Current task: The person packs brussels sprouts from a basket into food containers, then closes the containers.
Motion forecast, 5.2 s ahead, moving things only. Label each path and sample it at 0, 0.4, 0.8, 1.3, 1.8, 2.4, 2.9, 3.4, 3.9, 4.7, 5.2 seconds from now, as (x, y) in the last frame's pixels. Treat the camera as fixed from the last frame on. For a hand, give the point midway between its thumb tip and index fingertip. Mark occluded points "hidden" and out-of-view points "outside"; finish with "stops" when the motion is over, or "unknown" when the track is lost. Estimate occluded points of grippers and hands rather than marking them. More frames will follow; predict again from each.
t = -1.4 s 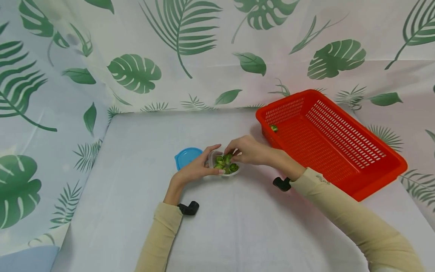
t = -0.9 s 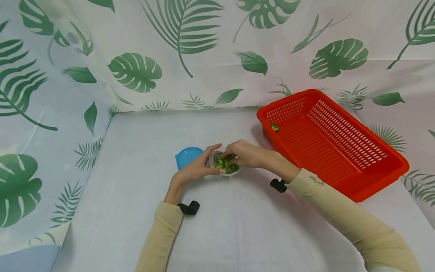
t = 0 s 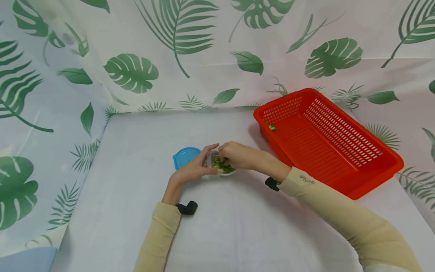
right hand: (231, 165) (231, 166) (229, 164) (232, 159) (240, 153) (255, 138) (270, 125) (276, 121) (278, 124) (277, 128) (280, 129)

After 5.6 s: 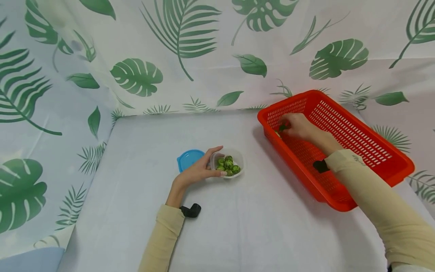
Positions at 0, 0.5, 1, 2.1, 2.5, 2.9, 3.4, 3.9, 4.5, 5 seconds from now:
green brussels sprout: (282, 128) (283, 125) (281, 125) (265, 131) (255, 134) (245, 140) (241, 147) (237, 154) (234, 159) (233, 160)
right hand: (287, 128) (288, 126) (288, 123) (270, 131) (261, 134) (252, 140) (247, 148) (243, 155) (241, 161) (242, 162)

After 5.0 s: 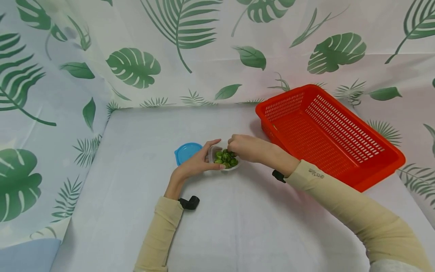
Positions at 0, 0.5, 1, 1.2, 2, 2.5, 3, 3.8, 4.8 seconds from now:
right hand: (241, 155) (237, 154) (237, 155) (238, 157) (239, 148) (252, 136) (275, 123) (282, 127) (280, 131)

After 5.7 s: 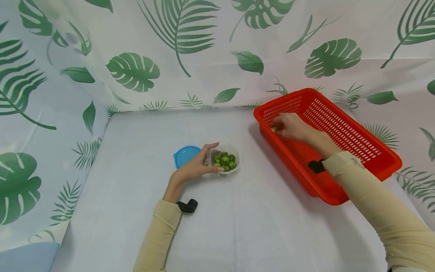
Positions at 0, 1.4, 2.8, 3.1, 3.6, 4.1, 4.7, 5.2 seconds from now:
pale green brussels sprout: (275, 129) (265, 123) (232, 139) (227, 144) (220, 151) stops
right hand: (279, 130) (272, 123) (239, 140) (235, 145) (227, 153) stops

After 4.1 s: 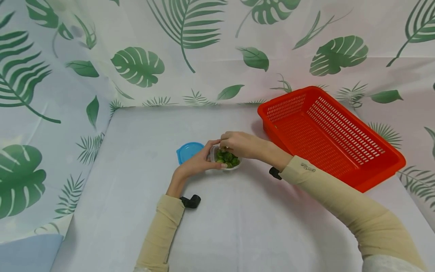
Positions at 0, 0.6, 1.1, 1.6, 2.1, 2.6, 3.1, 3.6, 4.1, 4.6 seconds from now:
right hand: (230, 151) (230, 153) (230, 152) (240, 144) (256, 131) (275, 121) (281, 122) (280, 125) (279, 126) (283, 127)

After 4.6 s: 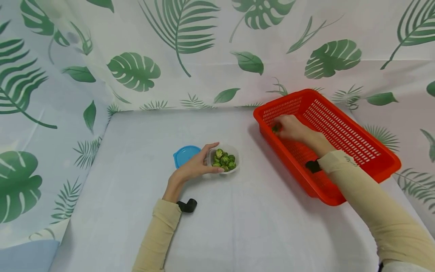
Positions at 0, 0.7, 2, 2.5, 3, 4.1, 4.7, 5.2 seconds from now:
green brussels sprout: (275, 128) (277, 126) (261, 128) (245, 136) (235, 144) (229, 152) stops
right hand: (279, 130) (283, 128) (265, 129) (250, 137) (241, 145) (234, 155) stops

